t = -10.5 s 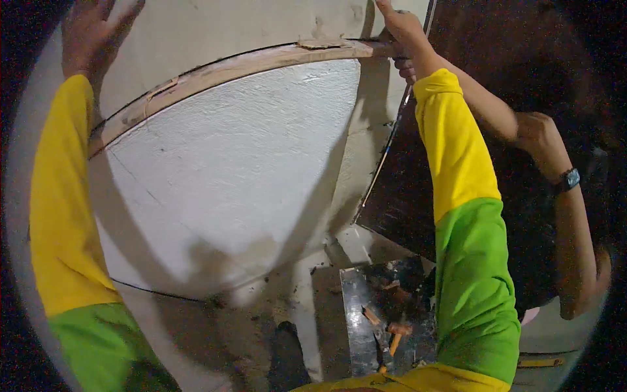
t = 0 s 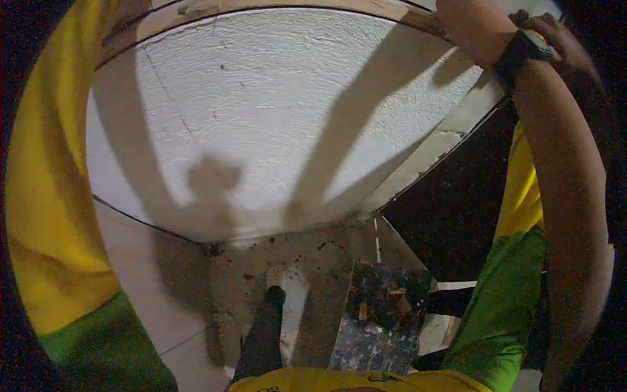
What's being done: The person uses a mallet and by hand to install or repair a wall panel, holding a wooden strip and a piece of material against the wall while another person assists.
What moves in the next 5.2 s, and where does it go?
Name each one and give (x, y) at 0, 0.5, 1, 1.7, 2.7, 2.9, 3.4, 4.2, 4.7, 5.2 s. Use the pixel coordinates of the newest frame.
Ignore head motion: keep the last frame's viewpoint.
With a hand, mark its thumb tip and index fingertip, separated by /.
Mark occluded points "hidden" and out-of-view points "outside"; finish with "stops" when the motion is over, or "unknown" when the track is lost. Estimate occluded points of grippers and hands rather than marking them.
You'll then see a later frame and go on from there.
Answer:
orange rubber mallet: hidden hidden (531, 51) (531, 51) (531, 51) (480, 313) (508, 336) (520, 260) (488, 124) (503, 123)
right hand: (463, 48)/(465, 42) (447, 38)/(456, 38) (437, 25)/(440, 28) (433, 39)/(432, 39) (443, 300)/(455, 282) (451, 298)/(462, 285) (444, 306)/(458, 297) (457, 250)/(451, 244) (456, 155)/(432, 152) (459, 136)/(439, 126)

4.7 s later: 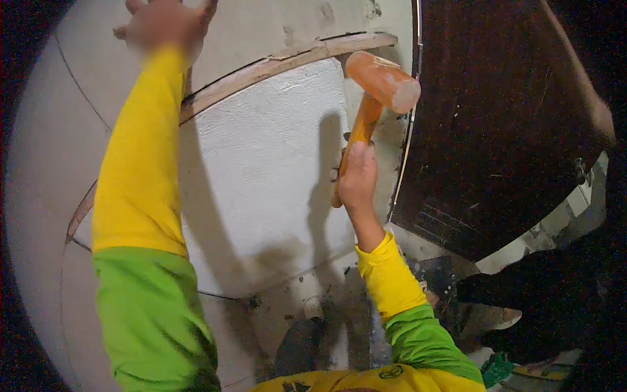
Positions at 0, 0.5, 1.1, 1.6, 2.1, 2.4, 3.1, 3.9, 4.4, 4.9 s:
orange rubber mallet: (373, 101) (379, 91) (376, 254) (389, 299) (383, 306) (383, 306) (383, 306) (383, 306) (394, 296) (400, 189)
small thin wooden shim: (293, 51) (293, 51) (293, 51) (293, 51) (293, 51) (304, 64) (302, 66) (310, 71) hidden hidden
right hand: (359, 145)/(345, 153) (350, 129)/(346, 128) (373, 283)/(385, 276) (392, 289)/(400, 283) (330, 57)/(333, 44) (335, 55)/(340, 50) (334, 53)/(336, 48) (345, 59)/(359, 50) (404, 315)/(412, 307) (378, 240)/(388, 230)

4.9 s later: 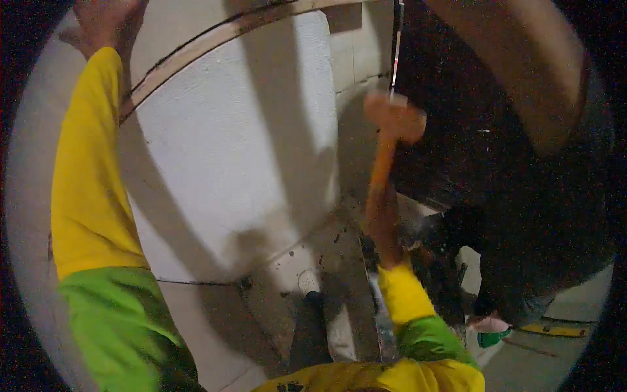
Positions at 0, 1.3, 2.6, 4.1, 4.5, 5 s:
orange rubber mallet: (389, 140) (364, 30) (311, 11) (323, 9) (328, 2) (321, 4)
right hand: (369, 204)/(377, 190) (332, 78)/(333, 91) (304, 64)/(309, 73) (307, 63)/(312, 76) (326, 59)/(315, 69) (304, 66)/(309, 76)

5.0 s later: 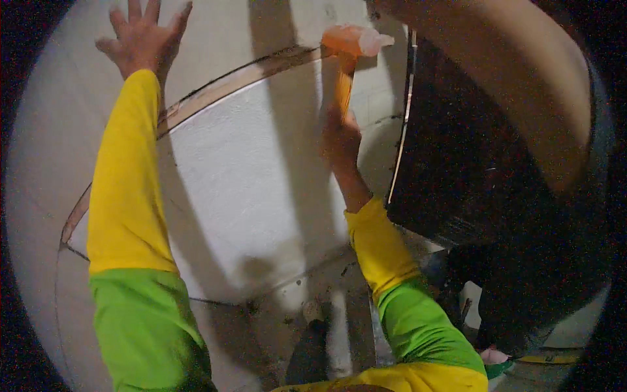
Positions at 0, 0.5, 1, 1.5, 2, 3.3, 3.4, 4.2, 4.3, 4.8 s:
orange rubber mallet: (348, 61) (367, 59) (388, 287) (411, 315) stops
small thin wooden shim: (292, 52) (292, 52) (292, 52) (292, 52) (292, 52) (332, 62) (335, 61) (334, 60) (344, 66) (333, 63)
right hand: (328, 107)/(332, 116) (337, 105)/(337, 113) (391, 312)/(398, 315) (412, 332)/(420, 334) (410, 338)/(416, 339) (345, 64)/(346, 59) (347, 63)/(346, 60) (339, 57)/(344, 58) (350, 65)/(355, 64) (348, 58)/(352, 59)

